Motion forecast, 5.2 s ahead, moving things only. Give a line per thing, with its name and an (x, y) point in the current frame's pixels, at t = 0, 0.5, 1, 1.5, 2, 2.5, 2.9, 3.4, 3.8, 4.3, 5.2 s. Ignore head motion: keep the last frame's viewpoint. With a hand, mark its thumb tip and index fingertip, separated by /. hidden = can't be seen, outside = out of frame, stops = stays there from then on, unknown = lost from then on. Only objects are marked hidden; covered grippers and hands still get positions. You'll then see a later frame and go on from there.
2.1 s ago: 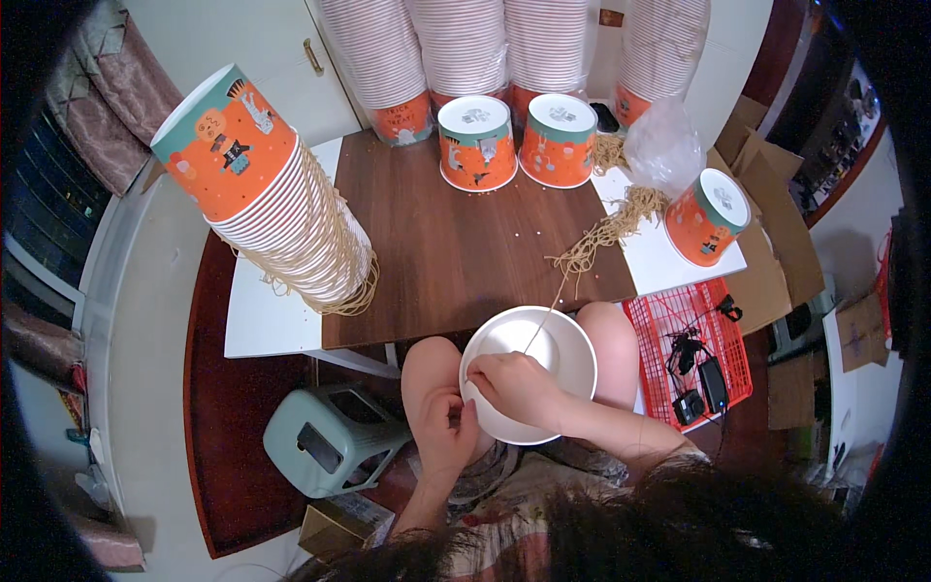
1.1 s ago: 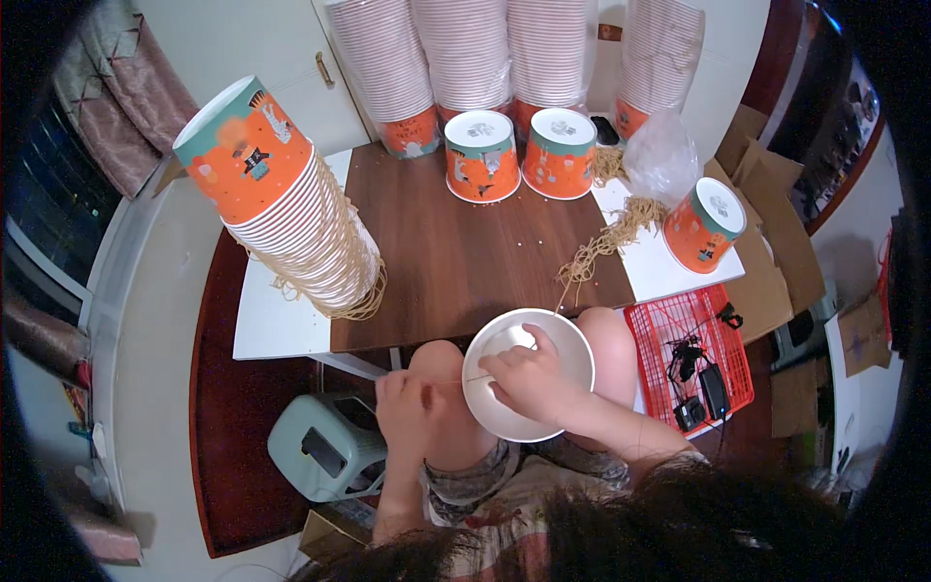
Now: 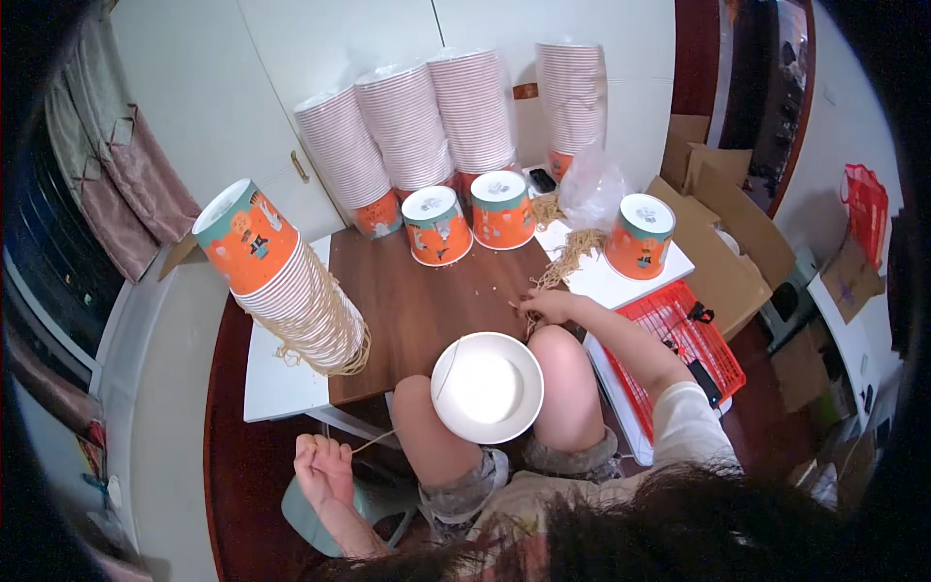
length of tan twine: (378, 438) (385, 446) (389, 451) (384, 444) (393, 447) (445, 362) (431, 377) (437, 348) (438, 332) (440, 343) (434, 396)
small tangle of tan twine: (529, 313) (503, 268) (484, 291) stops
left hand: (310, 447)/(311, 451) (324, 444)/(325, 447) (332, 443)/(334, 450) (336, 437)/(336, 426) (343, 432)/(348, 429) (352, 409)/(359, 415) (419, 385)/(421, 385) (427, 375)/(432, 377) (419, 361)/(424, 361) (437, 374)/(442, 373) (428, 381)/(430, 382)
right hand: (533, 326)/(523, 313) (507, 259)/(512, 251) (508, 275)/(517, 277) (489, 125)/(496, 128) (494, 201)/(496, 200) (449, 376)/(450, 376) (441, 364)/(435, 374) (433, 314)/(424, 321) (435, 287)/(423, 289) (436, 309)/(442, 307) (435, 415)/(439, 414)

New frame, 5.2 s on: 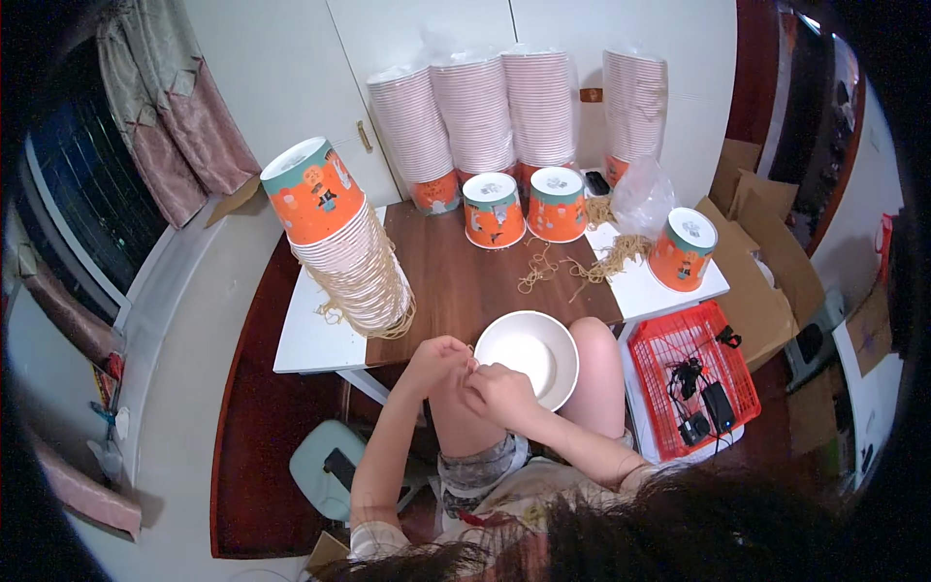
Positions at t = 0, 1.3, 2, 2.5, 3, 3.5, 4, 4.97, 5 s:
left hand: (469, 352)/(470, 354) (463, 374)/(460, 368) (461, 371)/(472, 375) (471, 369)/(471, 369) (467, 365)/(467, 362) (469, 367)/(466, 364) (474, 369)/(472, 363) stops
right hand: (471, 385)/(474, 385) (478, 362)/(481, 360) (479, 364)/(481, 363) (485, 363)/(485, 364) (482, 363)/(483, 364) (482, 364)/(483, 364) (482, 365)/(483, 363) (490, 366)/(489, 358) (490, 369)/(489, 360)

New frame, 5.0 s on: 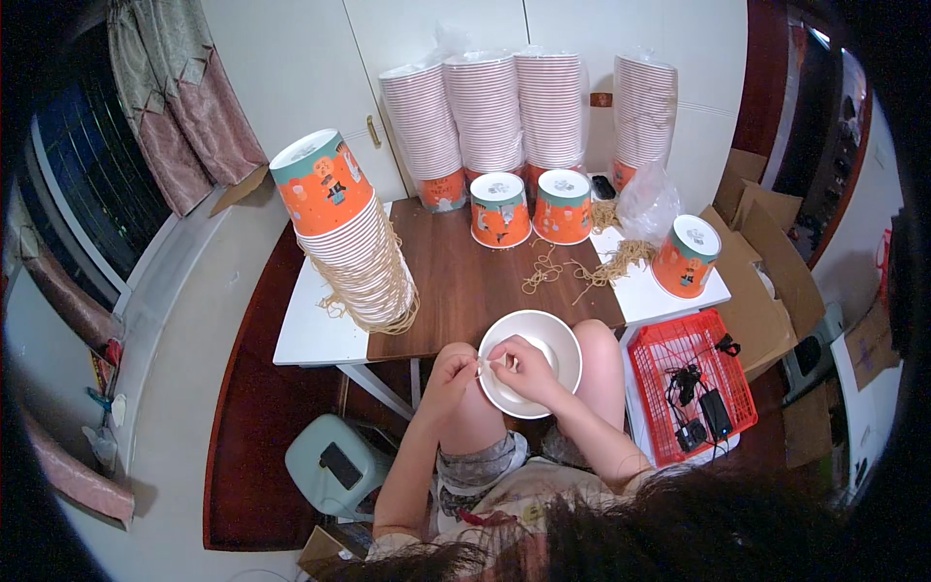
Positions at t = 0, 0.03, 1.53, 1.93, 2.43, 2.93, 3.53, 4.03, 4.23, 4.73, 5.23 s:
length of tan twine: (484, 362) (485, 363) (473, 361) (468, 355) (464, 354) (466, 353) (481, 355) (477, 361) (482, 366) (489, 373) (490, 427)
left hand: (472, 363)/(476, 365) (473, 363)/(477, 366) (469, 367)/(470, 363) (465, 362)/(463, 360) (463, 360)/(460, 359) (463, 358)/(461, 358) (469, 354)/(469, 352) (460, 355)/(458, 354) (458, 376)/(457, 372) (463, 382)/(460, 377) (465, 424)/(465, 423)
right hand: (493, 364)/(492, 356) (493, 366)/(492, 357) (483, 368)/(482, 363) (478, 361)/(479, 356) (474, 361)/(476, 354) (473, 355)/(473, 347) (493, 359)/(494, 357) (493, 368)/(494, 363) (497, 372)/(500, 367) (510, 378)/(512, 376) (512, 493)/(514, 485)

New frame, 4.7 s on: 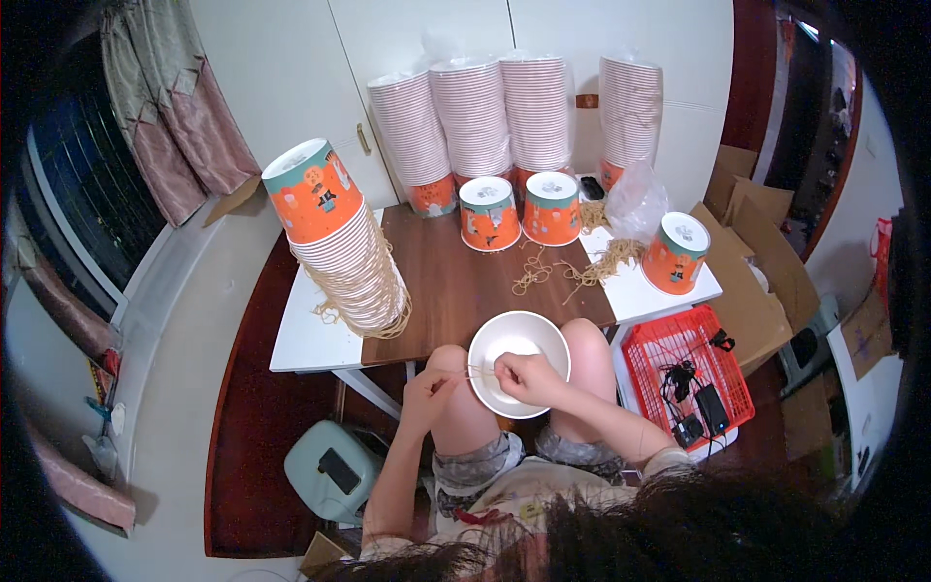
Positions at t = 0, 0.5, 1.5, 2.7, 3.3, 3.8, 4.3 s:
orange paper bucket with white inside: (519, 364) (517, 362) (522, 384) (522, 389) (523, 391) (522, 391) (530, 384)
length of tan twine: (480, 374) (482, 427) (473, 450) (487, 464) (486, 470) (486, 469) (493, 462)
left hand: (455, 384)/(452, 379) (458, 425)/(459, 424) (474, 446)/(476, 450) (481, 453)/(487, 454) (481, 461)/(485, 464) (481, 449)/(484, 453) (481, 435)/(482, 438)
right hand: (500, 378)/(502, 377) (506, 491)/(509, 484) (489, 529)/(483, 525) (486, 482)/(488, 486) (491, 498)/(500, 502) (500, 510)/(509, 509) (529, 494)/(528, 489)

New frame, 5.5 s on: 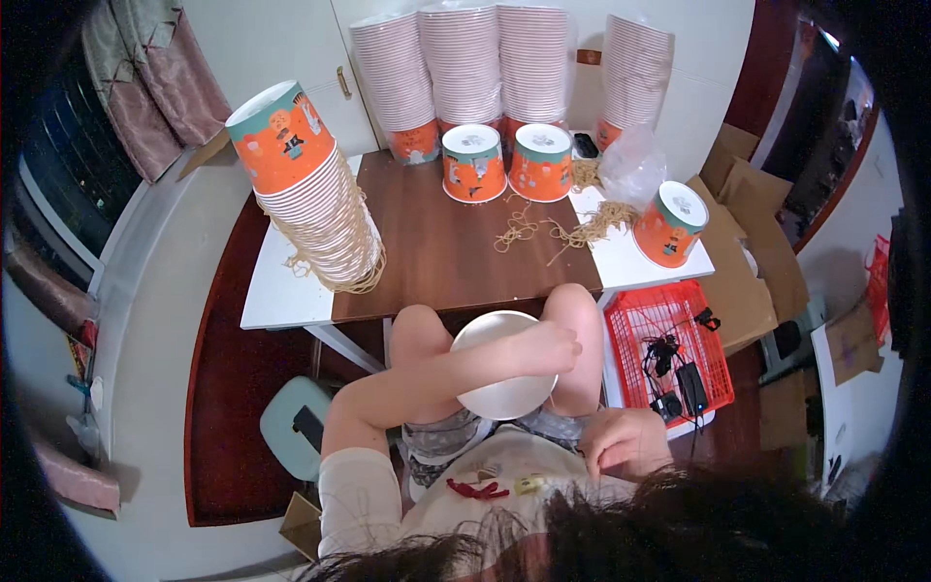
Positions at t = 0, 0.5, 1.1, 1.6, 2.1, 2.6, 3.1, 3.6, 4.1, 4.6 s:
length of tan twine: (582, 393) (538, 392) (541, 373) (518, 364) (529, 365) (529, 364) (456, 379) (454, 360) (472, 360) (460, 367)
left hand: (557, 346)/(563, 341) (502, 406)/(513, 394) (479, 428)/(475, 422) (456, 411)/(452, 405) (442, 389)/(439, 382) (442, 391)/(440, 382) (434, 387)/(434, 380) (448, 361)/(450, 355) (460, 359)/(460, 357) (455, 370)/(460, 369)
right hand: (601, 471)/(596, 476) (584, 323)/(584, 348) (545, 394)/(552, 377) (469, 403)/(469, 398) (467, 381)/(468, 375) (462, 378)/(464, 374) (472, 389)/(468, 370) (460, 370)/(456, 365) (479, 351)/(477, 344) (473, 377)/(465, 369)

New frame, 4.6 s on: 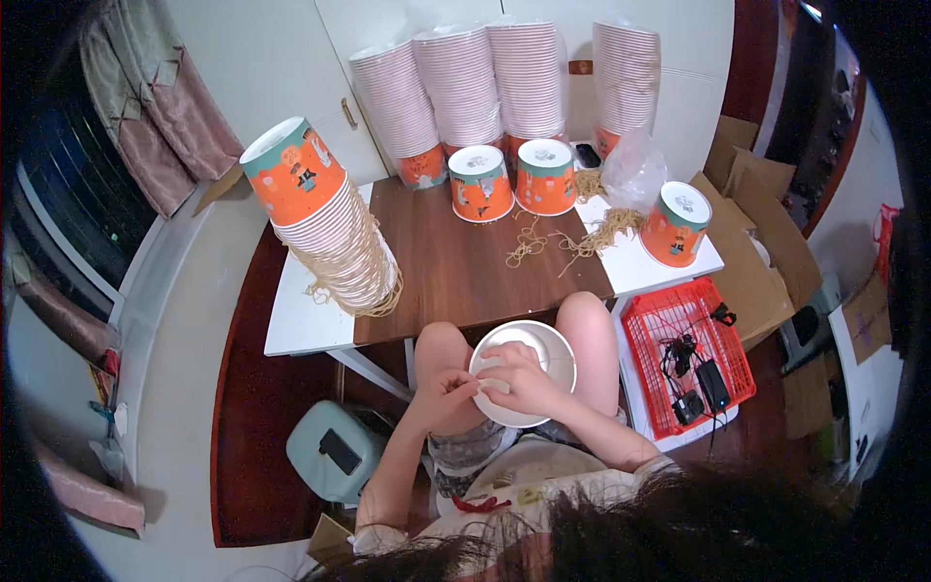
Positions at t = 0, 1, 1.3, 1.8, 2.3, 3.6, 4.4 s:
length of tan twine: (479, 381) (529, 372) (544, 369) stops
left hand: (474, 384)/(479, 383) (473, 389)/(467, 387) (475, 383)/(470, 382) (475, 404)/(470, 398) (465, 395)/(464, 387) (473, 392)/(464, 390) (475, 395)/(461, 393)
right hand: (492, 390)/(484, 383) (482, 411)/(483, 408) (480, 391)/(482, 384) (484, 389)/(484, 386) (484, 390)/(484, 387) (484, 392)/(484, 387) (487, 398)/(488, 391)

